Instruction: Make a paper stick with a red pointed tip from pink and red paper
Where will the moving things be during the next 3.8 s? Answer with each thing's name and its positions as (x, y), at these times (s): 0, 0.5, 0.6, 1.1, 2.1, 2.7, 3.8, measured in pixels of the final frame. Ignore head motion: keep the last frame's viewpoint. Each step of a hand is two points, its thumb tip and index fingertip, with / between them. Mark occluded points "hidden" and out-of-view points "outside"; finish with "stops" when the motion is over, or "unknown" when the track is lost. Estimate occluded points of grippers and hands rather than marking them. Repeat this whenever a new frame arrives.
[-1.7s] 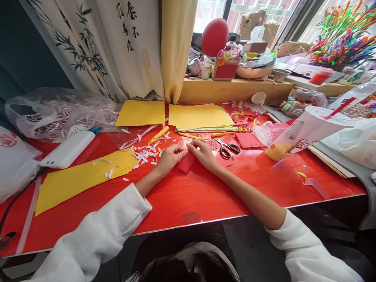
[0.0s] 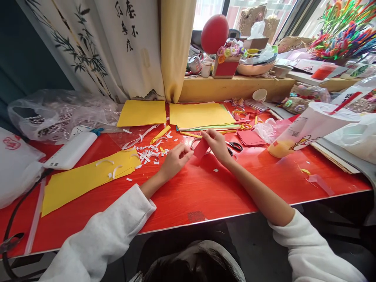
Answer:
small red paper piece: (201, 148) (191, 164) (191, 160) (192, 161) (194, 163) (205, 146) (193, 160)
right hand: (202, 132)/(206, 140) (188, 145)/(193, 152) (193, 140)/(198, 147) (191, 141)/(198, 150) (190, 145)/(195, 152) (207, 129)/(210, 139) (190, 142)/(198, 150)

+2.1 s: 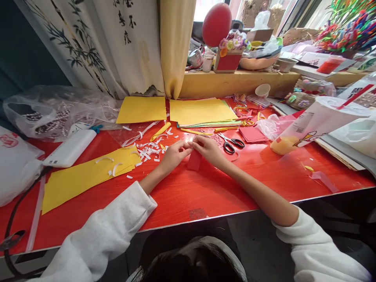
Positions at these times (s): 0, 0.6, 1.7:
small red paper piece: (194, 160) (206, 142) (194, 158)
right hand: (190, 142)/(196, 149) (208, 126)/(211, 136) (191, 139)/(199, 147)

